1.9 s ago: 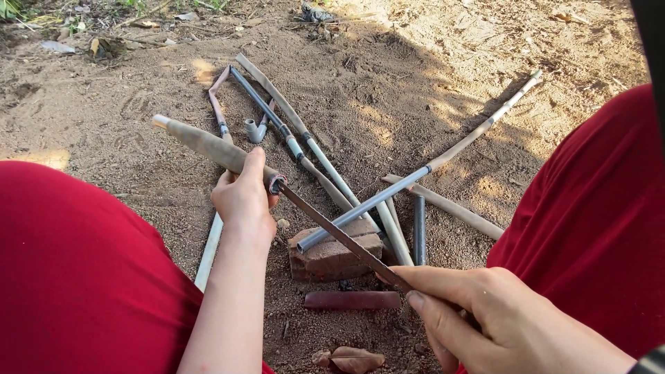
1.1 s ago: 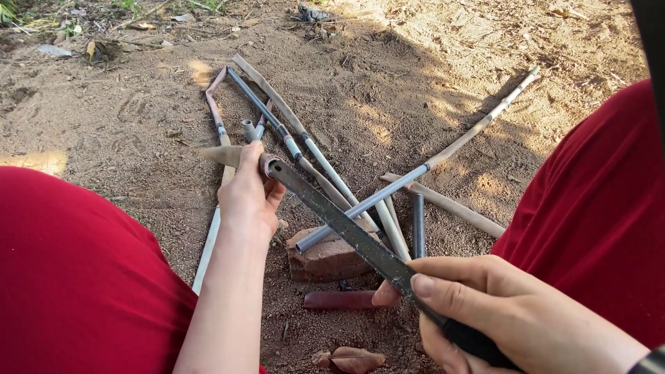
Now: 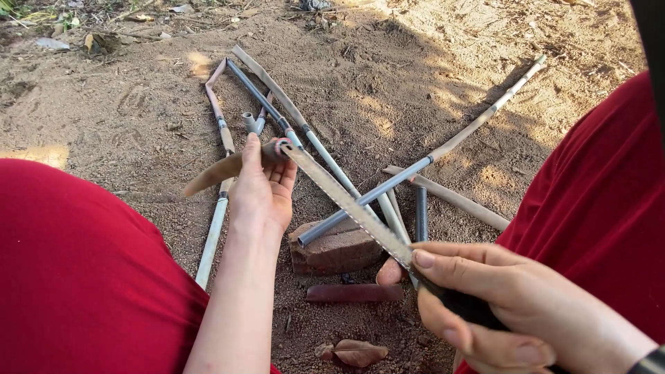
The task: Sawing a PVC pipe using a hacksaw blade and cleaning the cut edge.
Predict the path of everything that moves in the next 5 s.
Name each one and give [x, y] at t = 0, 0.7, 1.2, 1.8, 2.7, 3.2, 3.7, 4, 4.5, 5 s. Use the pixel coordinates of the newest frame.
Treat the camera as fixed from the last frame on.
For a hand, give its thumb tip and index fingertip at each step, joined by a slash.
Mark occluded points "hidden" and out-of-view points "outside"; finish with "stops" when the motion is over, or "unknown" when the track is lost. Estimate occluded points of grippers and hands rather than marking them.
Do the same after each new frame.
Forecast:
hacksaw blade with black grip: [400, 252] [403, 245] [391, 247] [397, 270] [400, 254] [424, 136] [401, 194] [404, 192] [390, 195] [373, 198]
gray PVC pipe piece with brown hose sleeve: [231, 166] [229, 150] [250, 174] [226, 160] [224, 173] [277, 168] [298, 140] [292, 137] [304, 148] [317, 188]
left hand: [249, 138]/[264, 145] [258, 129]/[271, 127] [235, 156]/[241, 145] [247, 158]/[258, 156] [246, 158]/[244, 152] [270, 156]/[289, 150] [332, 145]/[346, 137] [322, 140]/[339, 136] [334, 148]/[349, 149] [295, 179]/[331, 175]
right hand: [430, 258]/[388, 281] [449, 264]/[418, 259] [414, 279]/[397, 294] [420, 288]/[411, 329] [425, 267]/[384, 283] [460, 137]/[393, 156] [385, 196]/[382, 214] [398, 189]/[387, 208] [374, 191]/[374, 206] [353, 216]/[352, 207]

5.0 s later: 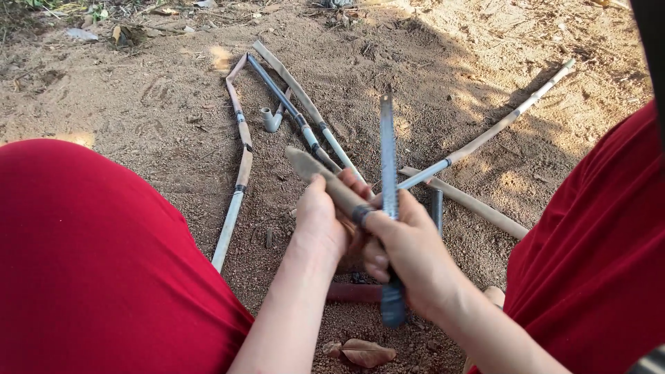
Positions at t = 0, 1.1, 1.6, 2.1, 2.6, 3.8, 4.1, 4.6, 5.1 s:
hacksaw blade with black grip: [390, 197] [346, 189] [312, 211] [365, 177] [372, 178] [364, 175] [382, 182] [388, 168] [386, 179]
gray PVC pipe piece with brown hose sleeve: [332, 185] [249, 159] [296, 192] [329, 182] [358, 176] [272, 217] [274, 216] [274, 216] [267, 201]
left hand: [310, 175]/[347, 173] [230, 144]/[251, 137] [278, 196]/[274, 194] [309, 176]/[319, 182] [353, 145]/[364, 195] [322, 151]/[337, 192] [330, 151]/[341, 194] [330, 150]/[344, 196] [329, 147]/[339, 187]
right hand: [369, 215]/[368, 205] [364, 196]/[330, 188] [321, 230]/[315, 183] [378, 189]/[357, 161] [384, 187]/[365, 163] [386, 195]/[358, 162] [392, 185]/[364, 165] [408, 174]/[365, 156] [403, 180]/[382, 170]

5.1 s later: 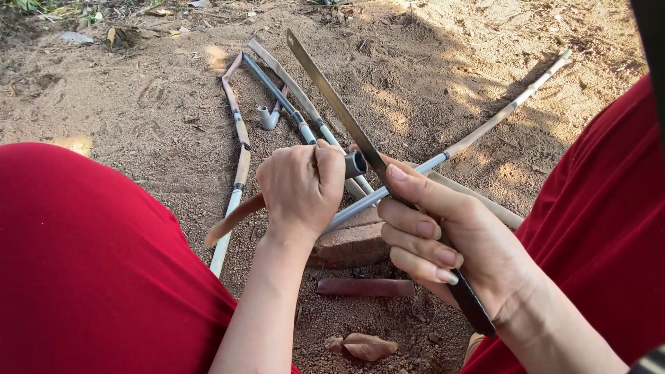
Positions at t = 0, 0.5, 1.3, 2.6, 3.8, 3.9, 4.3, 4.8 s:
hacksaw blade with black grip: [382, 173] [391, 176] [384, 169] [378, 183] [402, 170] [396, 175] [381, 169] [375, 186]
gray PVC pipe piece with brown hose sleeve: [265, 198] [266, 194] [285, 215] [268, 215] [291, 240] [334, 165] [277, 228] [272, 220]
left hand: [325, 143]/[337, 184] [319, 140]/[337, 185] [359, 147]/[368, 206] [343, 152]/[344, 196] [341, 146]/[364, 187] [321, 141]/[354, 187] [331, 148]/[350, 195] [340, 158]/[342, 199]
right hand: [399, 175]/[378, 165] [410, 169]/[361, 158] [395, 181]/[377, 141] [388, 189]/[366, 166] [412, 172]/[391, 167] [405, 175]/[382, 161] [394, 178]/[366, 146] [376, 199]/[368, 168]

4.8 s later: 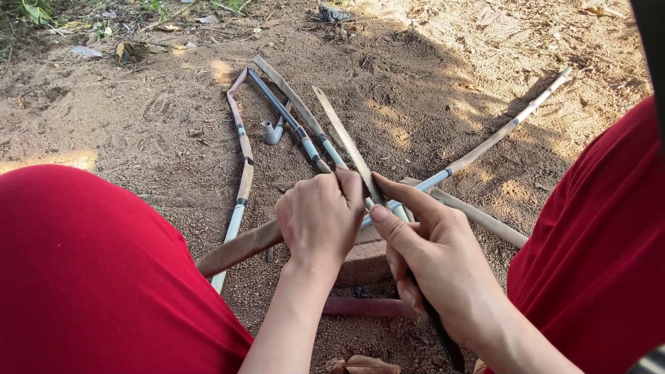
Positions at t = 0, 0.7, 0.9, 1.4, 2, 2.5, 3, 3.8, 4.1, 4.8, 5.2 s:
hacksaw blade with black grip: [377, 199] [378, 198] [376, 199] [377, 198] [375, 200] [387, 198] [383, 200] [372, 201] [372, 198] [369, 197] [384, 187]
gray PVC pipe piece with brown hose sleeve: [274, 232] [276, 236] [275, 238] [271, 230] [264, 221] [274, 222] [272, 219] [303, 223] [289, 230] [301, 231] [342, 191]
right hand: [378, 214]/[370, 182] [381, 210]/[366, 181] [380, 211]/[364, 178] [385, 207]/[361, 177] [389, 209]/[360, 181] [392, 208]/[373, 187] [388, 207]/[380, 177] [386, 208]/[360, 188] [387, 208]/[364, 189] [384, 207]/[356, 164] [402, 201]/[358, 161]

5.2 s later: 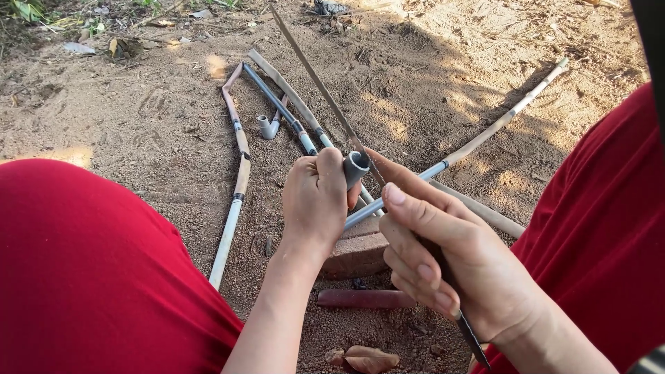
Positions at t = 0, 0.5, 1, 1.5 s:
hacksaw blade with black grip: [379, 179] [379, 180] [386, 179] [393, 185]
gray PVC pipe piece with brown hose sleeve: [338, 185] [291, 215] [290, 204] [285, 203]
left hand: [332, 153]/[351, 207] [332, 149]/[348, 205] [321, 137]/[347, 197] [320, 137]/[342, 196]
right hand: [397, 193]/[352, 154] [406, 181]/[364, 162] [418, 179]/[375, 167] [420, 175]/[375, 177]

